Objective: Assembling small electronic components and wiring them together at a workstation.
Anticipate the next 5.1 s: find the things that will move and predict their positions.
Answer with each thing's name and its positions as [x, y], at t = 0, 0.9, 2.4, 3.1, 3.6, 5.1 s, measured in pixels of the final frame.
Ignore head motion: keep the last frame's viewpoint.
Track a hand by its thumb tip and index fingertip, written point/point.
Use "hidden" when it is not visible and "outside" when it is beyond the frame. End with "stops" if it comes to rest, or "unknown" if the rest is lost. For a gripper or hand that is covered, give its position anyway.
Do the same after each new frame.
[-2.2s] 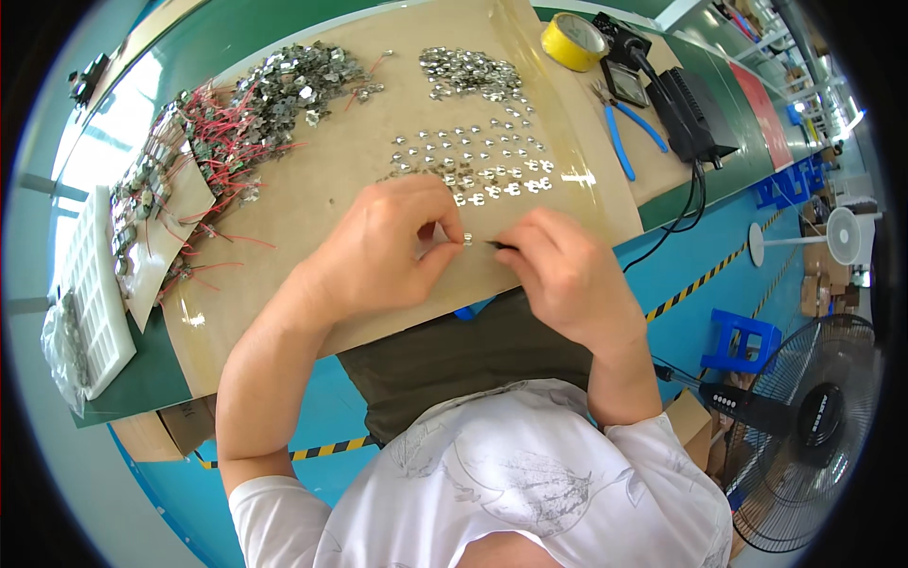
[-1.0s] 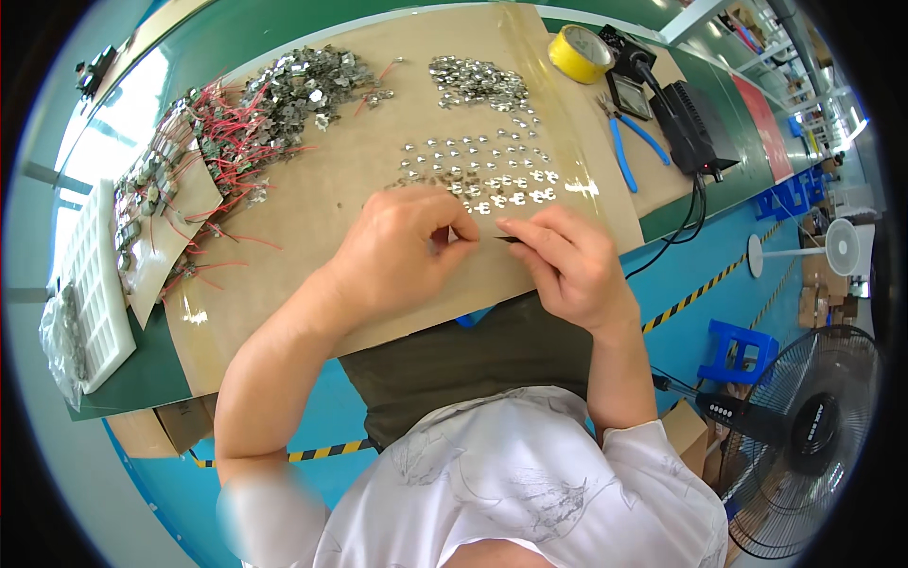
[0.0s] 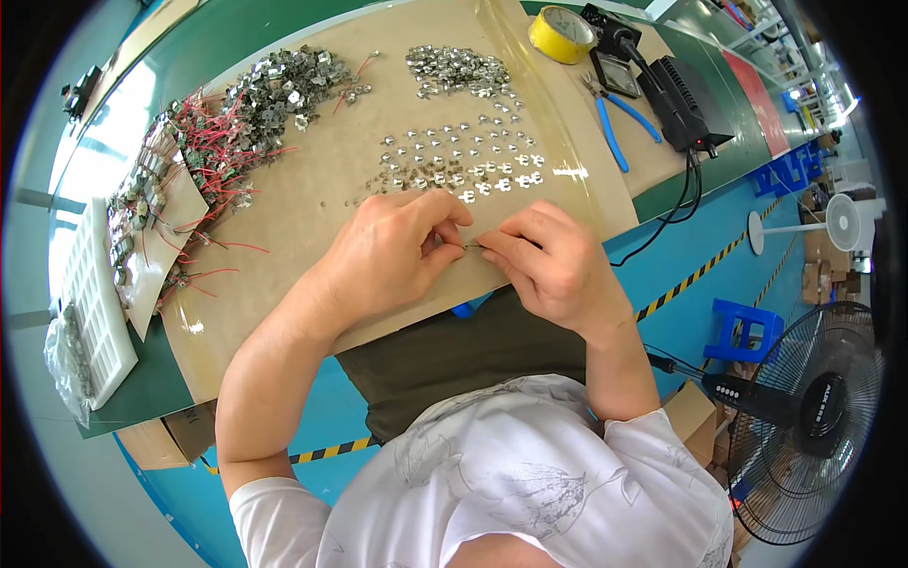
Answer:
black tweezers: [482, 247] hidden [478, 227] [549, 245] [534, 252] [482, 256]
left hand: [449, 246]/[458, 224] [437, 255]/[443, 247] [423, 190]/[419, 188] [463, 220]/[461, 213] [466, 248]/[472, 238] [450, 255]/[461, 231]
right hand: [497, 256]/[491, 241] [480, 265]/[488, 259] [474, 223]/[473, 211] [518, 242]/[520, 230] [510, 244]/[505, 234] [490, 262]/[489, 249]

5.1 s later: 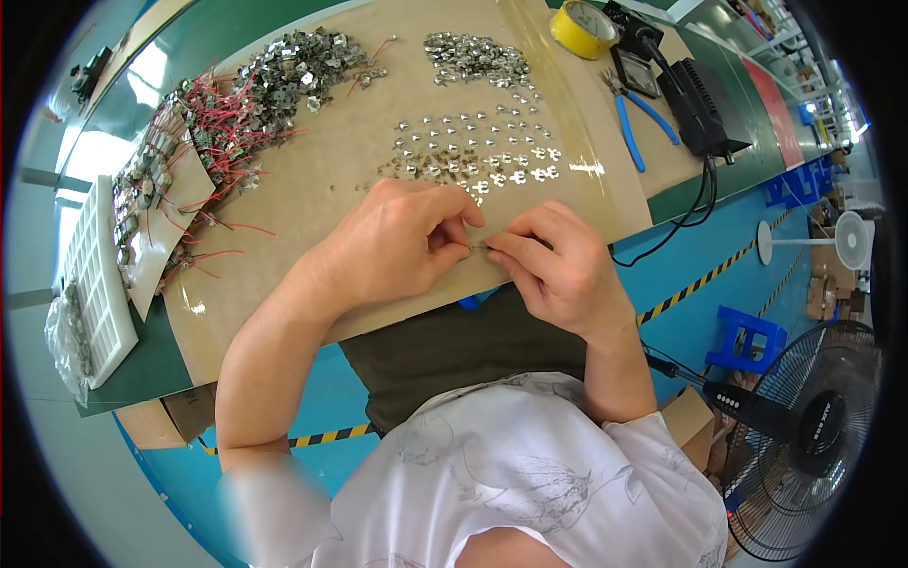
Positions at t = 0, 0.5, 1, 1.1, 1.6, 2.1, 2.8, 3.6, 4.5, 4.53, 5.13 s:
black tweezers: [492, 248] [518, 243] [519, 249] [520, 250] [516, 258] [506, 264] [505, 260] [504, 254] [530, 228] [529, 230] [513, 210]
small metal contact piece: [477, 246] [477, 244] [480, 247] [480, 248] [477, 252] [474, 250] [470, 253] [473, 247] [500, 223] [498, 224] [487, 201]
left hand: [459, 246]/[471, 222] [459, 247]/[472, 224] [458, 251]/[466, 241] [457, 250]/[464, 243] [452, 252]/[456, 240] [452, 251]/[449, 245] [448, 251]/[451, 243] [456, 248]/[452, 240] [447, 212]/[447, 203] [446, 206]/[446, 198] [430, 164]/[422, 160]
right hand: [500, 256]/[499, 243] [508, 259]/[490, 238] [505, 266]/[489, 240] [504, 264]/[490, 239] [501, 267]/[486, 244] [502, 276]/[490, 242] [483, 269]/[484, 247] [490, 256]/[489, 236] [522, 233]/[524, 213] [517, 232]/[519, 213] [498, 211]/[501, 200]

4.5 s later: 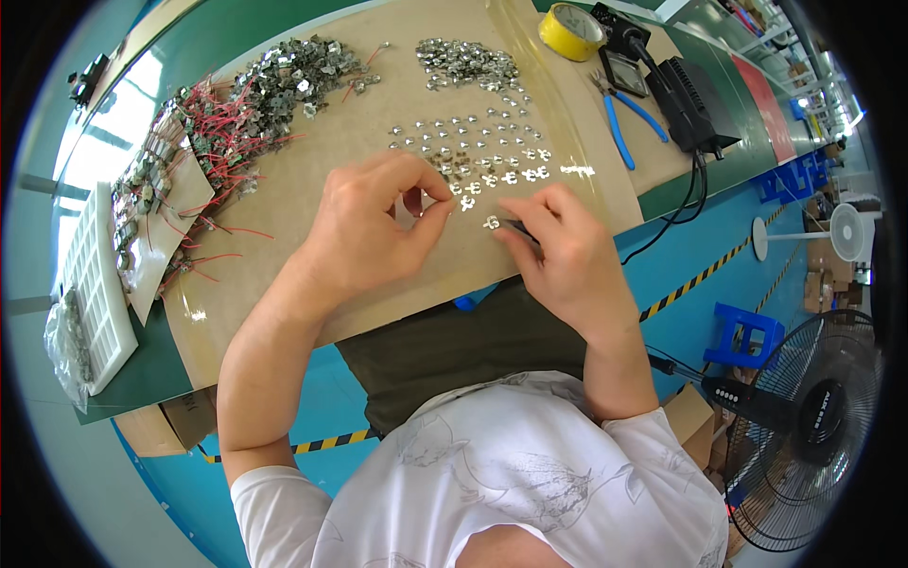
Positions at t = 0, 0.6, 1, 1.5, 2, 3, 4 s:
black tweezers: [522, 230] [506, 210] [520, 206] [510, 224] [488, 243] [486, 243] [522, 279]
small metal contact piece: [491, 223] [485, 201] stops
left hand: [440, 208]/[440, 200] [424, 167]/[416, 163] [442, 173]/[435, 159] [453, 239]/[466, 233] [452, 242]/[471, 212] [452, 240]/[468, 215] [465, 246]/[468, 208]
right hand: [510, 232]/[512, 213] [491, 211]/[494, 201] [503, 205]/[505, 193] [522, 230]/[503, 210] [501, 248]/[494, 232] [500, 247]/[492, 234] [498, 258]/[495, 240]

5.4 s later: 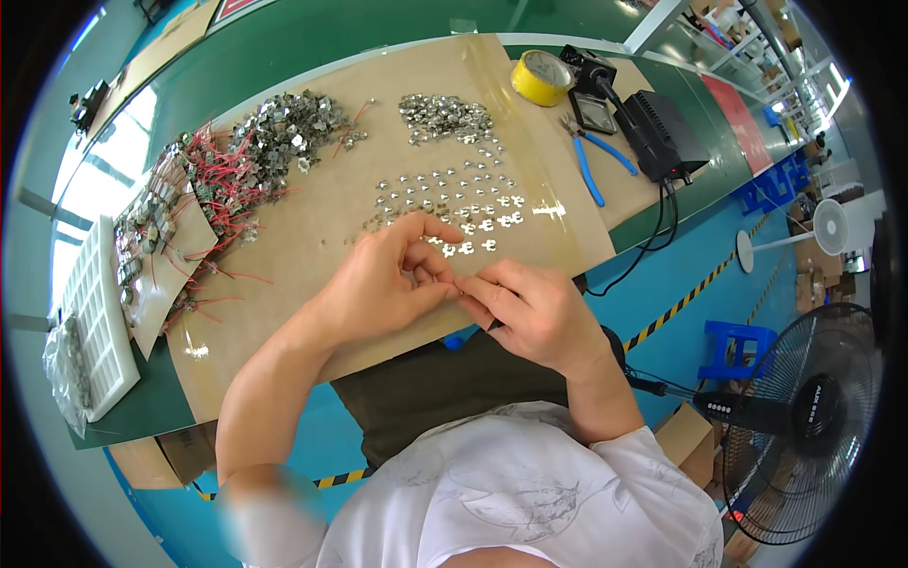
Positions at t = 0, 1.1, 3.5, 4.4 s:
black tweezers: [495, 324] [555, 238] [551, 137] [551, 137]
small metal contact piece: [458, 290] [505, 241] hidden hidden
left hand: [443, 287]/[451, 243] [434, 252]/[426, 223] unknown
right hand: [475, 300]/[468, 283] [528, 244]/[529, 211] [542, 186]/[534, 176] [500, 266]/[498, 257]

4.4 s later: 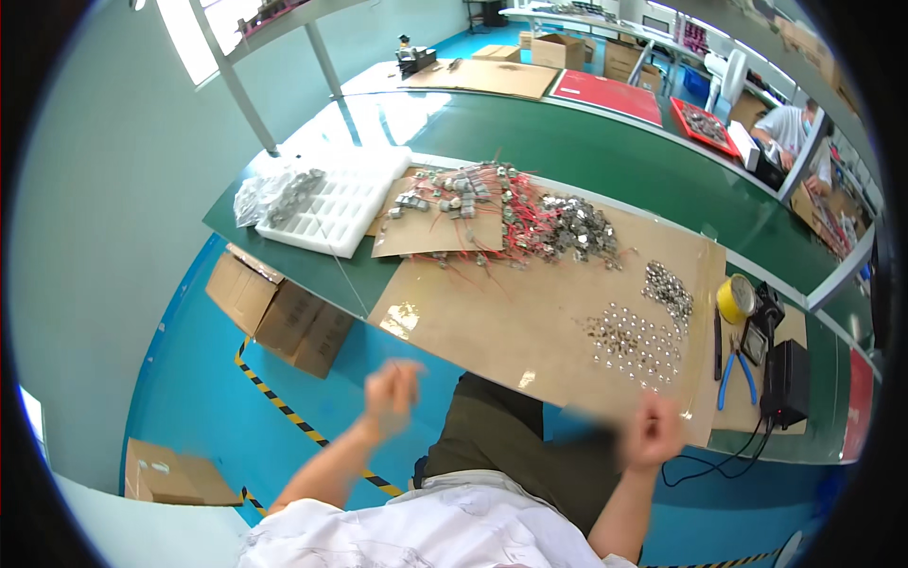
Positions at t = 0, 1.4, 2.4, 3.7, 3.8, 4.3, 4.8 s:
thin solder wire: [348, 281] [429, 539] [500, 448] [514, 447] [523, 436] [427, 364] [334, 282]
left hand: [406, 369]/[419, 373] [369, 413]/[382, 420] [377, 409]/[381, 416] [493, 469]/[501, 450] [504, 453]/[495, 452] [399, 215]/[394, 202] [380, 189]/[379, 189]
right hand: [640, 400]/[643, 394] outside [537, 526]/[531, 510] [521, 445]/[518, 444] [534, 437]/[527, 438] [743, 401]/[733, 388] [754, 385]/[747, 374]

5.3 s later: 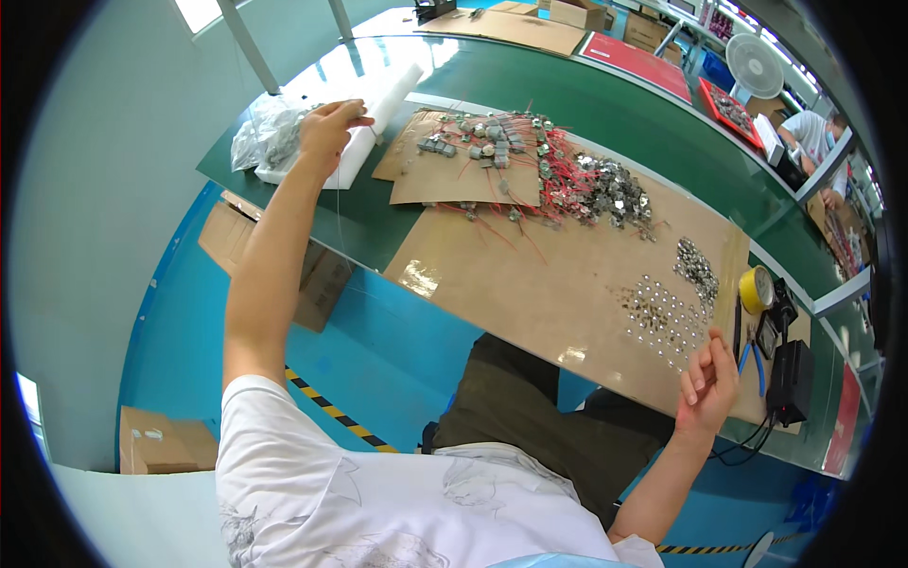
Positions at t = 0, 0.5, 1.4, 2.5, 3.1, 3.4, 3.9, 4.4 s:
white compartment tray: [362, 125] [355, 146] [355, 146] [355, 139] stops
grey cylindrical component with red wire: hidden [378, 126] [502, 272] [505, 294] stops
left hand: [359, 104]/[361, 106] [384, 115]/[388, 114] [512, 257]/[515, 256] [431, 155]/[399, 143] [412, 152]/[408, 149] [420, 149]/[413, 144] [409, 145]/[406, 141] [418, 144]/[414, 140]
right hand: [722, 343]/[714, 324] [570, 299]/[557, 294] [535, 261]/[539, 240] [547, 312]/[549, 309] [540, 314]/[541, 310] stops

